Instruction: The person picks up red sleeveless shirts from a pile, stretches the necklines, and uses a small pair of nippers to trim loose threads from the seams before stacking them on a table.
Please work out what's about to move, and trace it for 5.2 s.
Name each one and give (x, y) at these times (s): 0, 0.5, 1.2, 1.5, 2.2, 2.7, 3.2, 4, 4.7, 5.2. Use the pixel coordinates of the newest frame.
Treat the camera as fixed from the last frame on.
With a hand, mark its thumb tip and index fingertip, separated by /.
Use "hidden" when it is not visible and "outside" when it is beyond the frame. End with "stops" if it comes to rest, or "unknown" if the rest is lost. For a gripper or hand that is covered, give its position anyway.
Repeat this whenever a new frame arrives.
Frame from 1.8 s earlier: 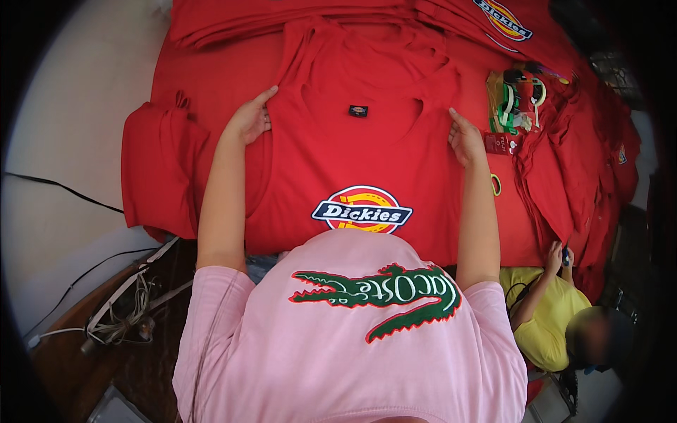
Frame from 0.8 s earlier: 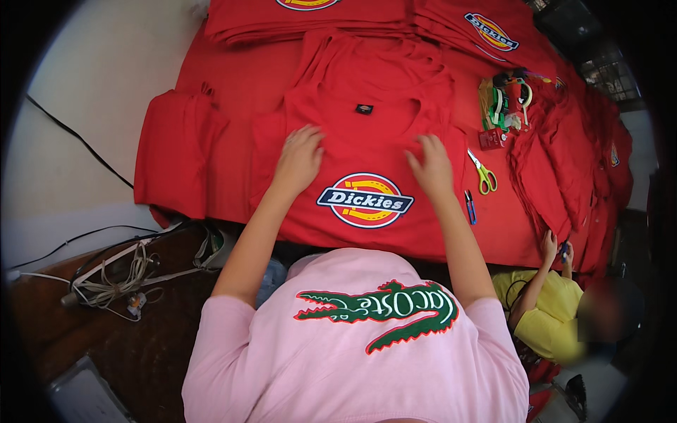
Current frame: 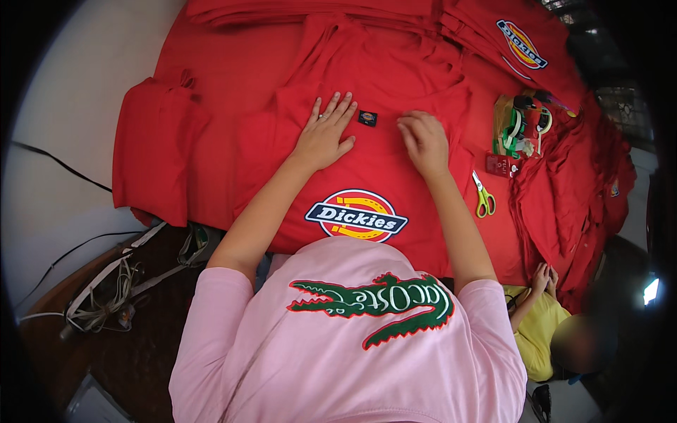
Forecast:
red sleeveless Dickies shirt: (360, 182) (370, 184) (368, 177) (369, 177) (358, 176) (358, 177) (357, 177) (350, 167) (350, 171) (311, 345)
left hand: (353, 136)/(357, 102) (374, 146)/(379, 116) (418, 129)/(424, 115) (400, 136)/(406, 118) (314, 154)/(308, 125) (310, 161)/(296, 127) (342, 162)/(336, 126) (243, 218)/(223, 210) (234, 224)/(233, 222) (207, 391)/(204, 390)
right hand: (409, 127)/(409, 122) (430, 161)/(430, 143) (430, 136)/(446, 117) (437, 129)/(450, 109) (415, 175)/(437, 156) (418, 204)/(440, 184) (407, 154)/(427, 133) (428, 257)/(444, 243) (440, 256)/(437, 254) (528, 320)/(508, 307)

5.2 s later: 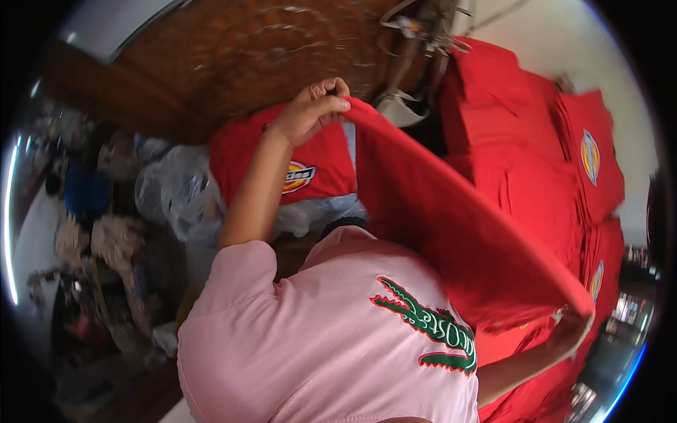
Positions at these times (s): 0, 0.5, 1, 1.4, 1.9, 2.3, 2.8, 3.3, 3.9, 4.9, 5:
red sleeveless Dickies shirt: (455, 227) (265, 136) (511, 135) stops
red sleeveless Dickies shirt: (524, 211) (524, 211) (524, 211) (524, 211) (524, 211) (526, 224) (508, 224) (515, 239) (513, 229) (538, 228) (540, 227)
small blue thread nippers: (511, 309) (511, 309) (511, 309) (511, 309) (511, 309) (511, 309) (511, 309) (504, 307) (519, 309) (565, 307) (567, 288)
left hand: (343, 106)/(337, 102) (145, 189)/(142, 186) (247, 240)/(243, 237) (314, 165)/(310, 161) (480, 159)/(481, 150) (491, 157)/(487, 154) (448, 147)/(441, 142) (537, 243)/(535, 242) (537, 192)/(545, 189) (547, 190)/(550, 193) (550, 191)/(554, 194)
right hand: (587, 314)/(587, 294) (417, 148)/(411, 147) (403, 244)/(405, 241) (446, 263)/(446, 259) (518, 304)/(520, 303) (527, 286)/(526, 289) (498, 310)/(499, 315) (492, 313)/(497, 317) (512, 313)/(515, 310) (568, 312)/(562, 305) (568, 289)/(563, 281)

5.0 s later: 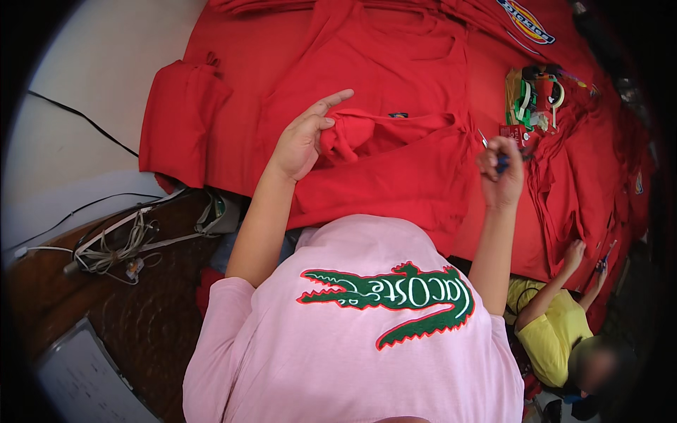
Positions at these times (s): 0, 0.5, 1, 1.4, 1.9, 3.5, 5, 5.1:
red sleeveless Dickies shirt: (376, 171) (370, 172) (362, 184) (363, 185) (367, 186) (373, 184) (362, 171) (361, 171)
small blue thread nippers: (505, 162) (440, 118) (401, 148) (397, 149) (408, 137) (398, 147) hidden hidden
left hand: (328, 123)/(346, 96) (348, 135)/(354, 133) (375, 144)/(375, 130) (378, 143)/(381, 130) (380, 143)/(380, 129) (376, 147)/(375, 144) (281, 167)/(272, 163) (280, 166)/(274, 162)
right hand: (511, 140)/(493, 144) (420, 117)/(421, 112) (392, 151)/(405, 143) (389, 153)/(399, 150) (404, 142)/(406, 146) (405, 151)/(395, 158) (437, 171)/(443, 165) (432, 169)/(440, 165)

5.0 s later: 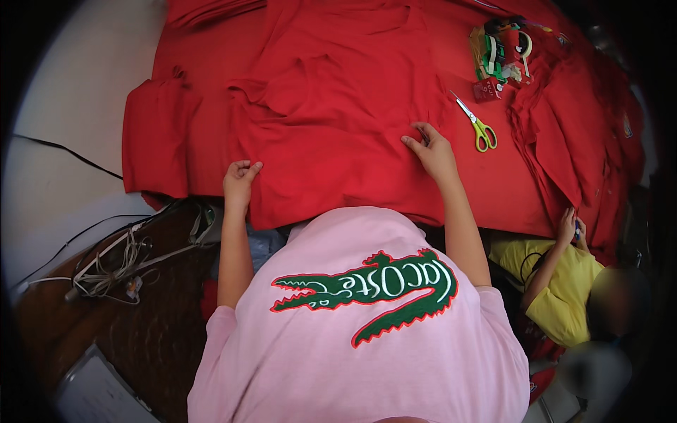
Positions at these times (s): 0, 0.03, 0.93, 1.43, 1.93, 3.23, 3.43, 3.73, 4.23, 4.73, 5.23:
red sleeveless Dickies shirt: (338, 153) (337, 153) (353, 147) (323, 112) (350, 104) (367, 59) (357, 58) (359, 56) (384, 62) (355, 103) (372, 143)
small blue thread nippers: hidden hidden (493, 172) (571, 82) (476, 167) (471, 151) (472, 171) stops
left hand: (257, 164)/(249, 161) (257, 163)/(250, 160) (273, 206)/(260, 211) (126, 37)/(139, 22) (246, 130)/(250, 115) (340, 101)/(338, 86) (352, 139)/(358, 128) (354, 164)/(357, 136) (320, 64)/(321, 47) (315, 106)/(319, 65) (343, 137)/(355, 114)
right hand: (413, 139)/(419, 133) (409, 138)/(416, 133) (475, 169)/(481, 171) (554, 64)/(552, 66) (460, 164)/(462, 147) (468, 147)/(472, 138) (410, 104)/(416, 90) (380, 106)/(386, 97) (463, 90)/(491, 27) (412, 102)/(393, 93) (510, 175)/(473, 133)

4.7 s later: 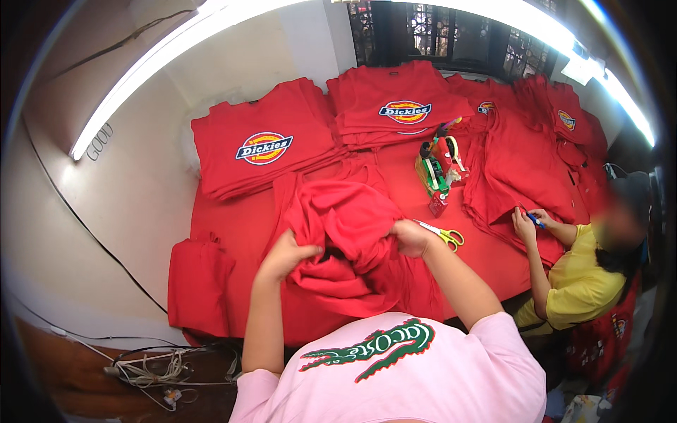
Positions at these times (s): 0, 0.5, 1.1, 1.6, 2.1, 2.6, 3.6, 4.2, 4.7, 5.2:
red sleeveless Dickies shirt: (344, 243) (354, 254) (355, 309) (366, 379) (435, 389) (458, 405) (486, 389) (506, 415) outside (311, 272)
left hand: (321, 249)/(318, 224) (342, 265)/(346, 250) (217, 283)/(228, 281) (130, 284)/(103, 258) (351, 348)/(352, 342) (464, 397)/(471, 378) (482, 402)/(491, 395) outside outside (92, 305)/(78, 297)
right hand: (378, 231)/(365, 230) (406, 227)/(375, 219) (492, 279)/(486, 270) unknown

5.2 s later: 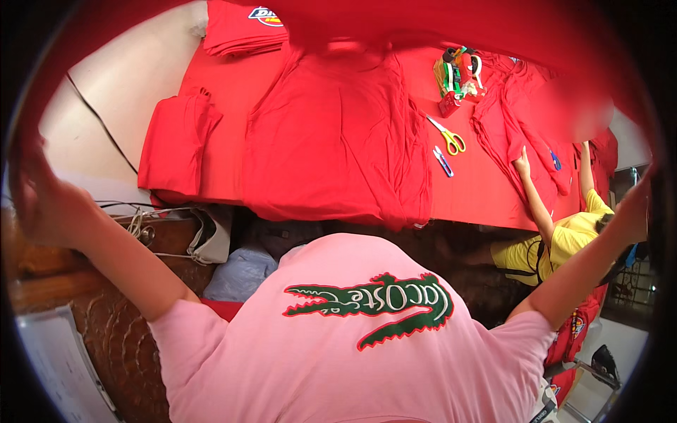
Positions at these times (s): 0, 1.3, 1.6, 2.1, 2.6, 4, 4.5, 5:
red sleeveless Dickies shirt: (354, 21) (337, 138) (329, 131) (333, 129) (343, 120) (346, 132) stops
left hand: (47, 129)/(36, 127) (251, 202)/(237, 197) (254, 201)/(239, 202) (252, 179)/(241, 182) (271, 197)/(275, 178) (319, 89)/(309, 68) (329, 174)/(328, 147) (330, 203)/(327, 200)
right hand: (629, 172)/(635, 164) (372, 196)/(369, 187) (377, 179)/(376, 171) (337, 198)/(335, 180) (440, 172)/(432, 164) (386, 137)/(405, 118) (392, 173)/(397, 153) (363, 219)/(360, 185)

